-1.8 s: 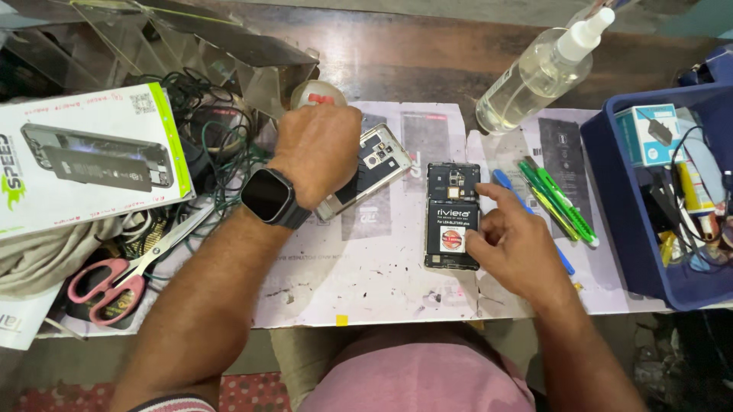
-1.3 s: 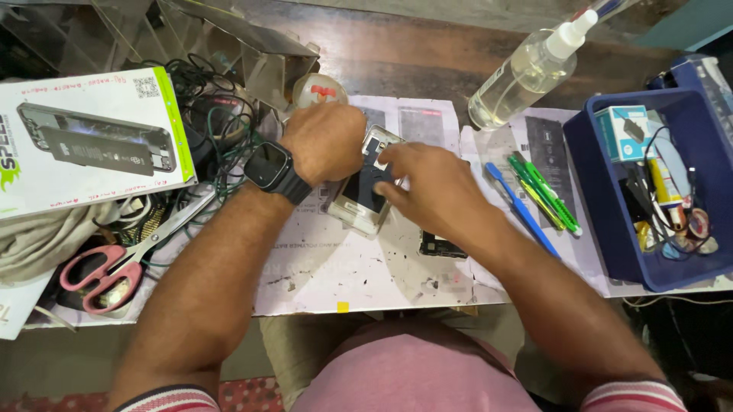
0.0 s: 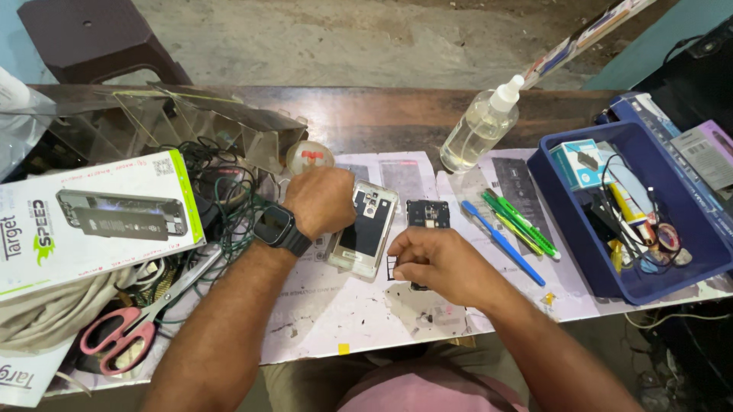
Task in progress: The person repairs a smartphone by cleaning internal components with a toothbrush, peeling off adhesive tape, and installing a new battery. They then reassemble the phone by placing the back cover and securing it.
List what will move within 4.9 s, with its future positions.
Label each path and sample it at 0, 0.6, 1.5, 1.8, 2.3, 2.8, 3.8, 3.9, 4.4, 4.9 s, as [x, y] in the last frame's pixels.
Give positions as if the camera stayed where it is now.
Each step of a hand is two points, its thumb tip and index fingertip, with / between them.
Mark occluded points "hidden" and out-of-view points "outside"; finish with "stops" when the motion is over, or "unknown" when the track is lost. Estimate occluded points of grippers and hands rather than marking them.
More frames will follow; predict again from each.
gold phone back cover: [364, 229] [364, 227] [375, 201] [383, 198] [395, 195] [393, 195] [381, 193] [380, 196] [381, 202] [388, 214]
black SIM card tray: [393, 268] [397, 282] [382, 288] stops
blue toothbrush: [503, 243] [503, 243] [503, 243] [503, 243] [503, 243] [503, 243] [503, 243] [503, 243] [503, 243] [448, 201]
left hand: [338, 205]/[340, 198] [344, 207]/[344, 203] [359, 183]/[356, 176] [361, 186]/[364, 180] [374, 189]/[375, 178] [371, 192]/[377, 181] [354, 145]/[404, 159] [350, 145]/[403, 160] [367, 154]/[409, 177] [391, 219]/[415, 165]
right hand: [397, 272]/[392, 258] [401, 286]/[400, 268] [390, 290]/[385, 274] [415, 234]/[424, 222] [412, 227]/[410, 217] [413, 227]/[411, 217] [390, 241]/[405, 208] [399, 245]/[402, 225] [501, 255]/[509, 246] [449, 226]/[445, 195]

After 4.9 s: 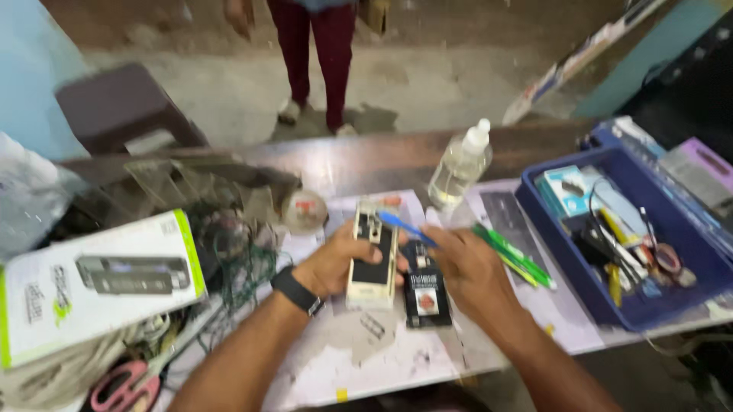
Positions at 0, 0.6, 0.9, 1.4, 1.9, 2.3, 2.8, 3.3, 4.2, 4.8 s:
gold phone back cover: [373, 254] [373, 259] [370, 263] [370, 269] [370, 267] [368, 268] [364, 256] [360, 249] [365, 259] [365, 259]
blue toothbrush: [426, 238] [416, 234] [417, 230] [411, 227] [413, 227] [420, 233] [389, 271] [384, 301] [422, 238] [412, 239]
left hand: [375, 260]/[397, 204] [374, 264]/[405, 210] [376, 270]/[406, 211] [375, 271]/[407, 223] [374, 273]/[407, 218] [374, 244]/[406, 219] [346, 207]/[395, 208] [338, 206]/[388, 199] [343, 203]/[400, 208] [343, 201]/[401, 209]
right hand: [433, 261]/[425, 232] [431, 247]/[417, 227] [432, 243]/[418, 224] [428, 240]/[414, 217] [428, 240]/[414, 218] [436, 246]/[423, 226] [416, 270]/[396, 257] [414, 307]/[386, 295] [444, 249]/[426, 230] [430, 249]/[417, 230]

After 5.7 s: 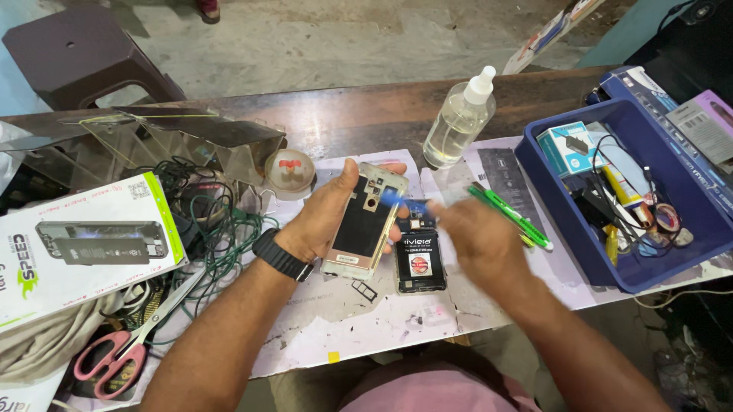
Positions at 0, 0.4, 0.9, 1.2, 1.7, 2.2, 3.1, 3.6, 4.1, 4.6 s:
gold phone back cover: [364, 221] [360, 214] [359, 212] [362, 215] [362, 218] [352, 212] [369, 232] [360, 230] [343, 212] [347, 206]
black SIM card tray: [363, 290] [363, 290] [363, 290] [363, 290] [363, 290] [363, 290] [363, 290] [363, 290] [361, 291] [338, 291]
blue toothbrush: [433, 209] [397, 265] [394, 247] [402, 221] [408, 179] [409, 247] [511, 244] stops
left hand: [346, 160]/[402, 171] [333, 153]/[389, 157] [331, 149]/[387, 153] [337, 152]/[394, 160] [338, 154]/[397, 164] [319, 157]/[376, 156] [379, 193]/[402, 200] [365, 183]/[388, 192] [332, 160]/[369, 173] [343, 153]/[370, 163]
right hand: [441, 227]/[424, 209] [426, 262]/[397, 249] [415, 252]/[393, 233] [415, 239]/[398, 220] [424, 194]/[414, 174] [415, 265]/[397, 245] [460, 256]/[463, 240] [429, 259]/[429, 239] [366, 326]/[363, 296] [339, 334]/[335, 302]

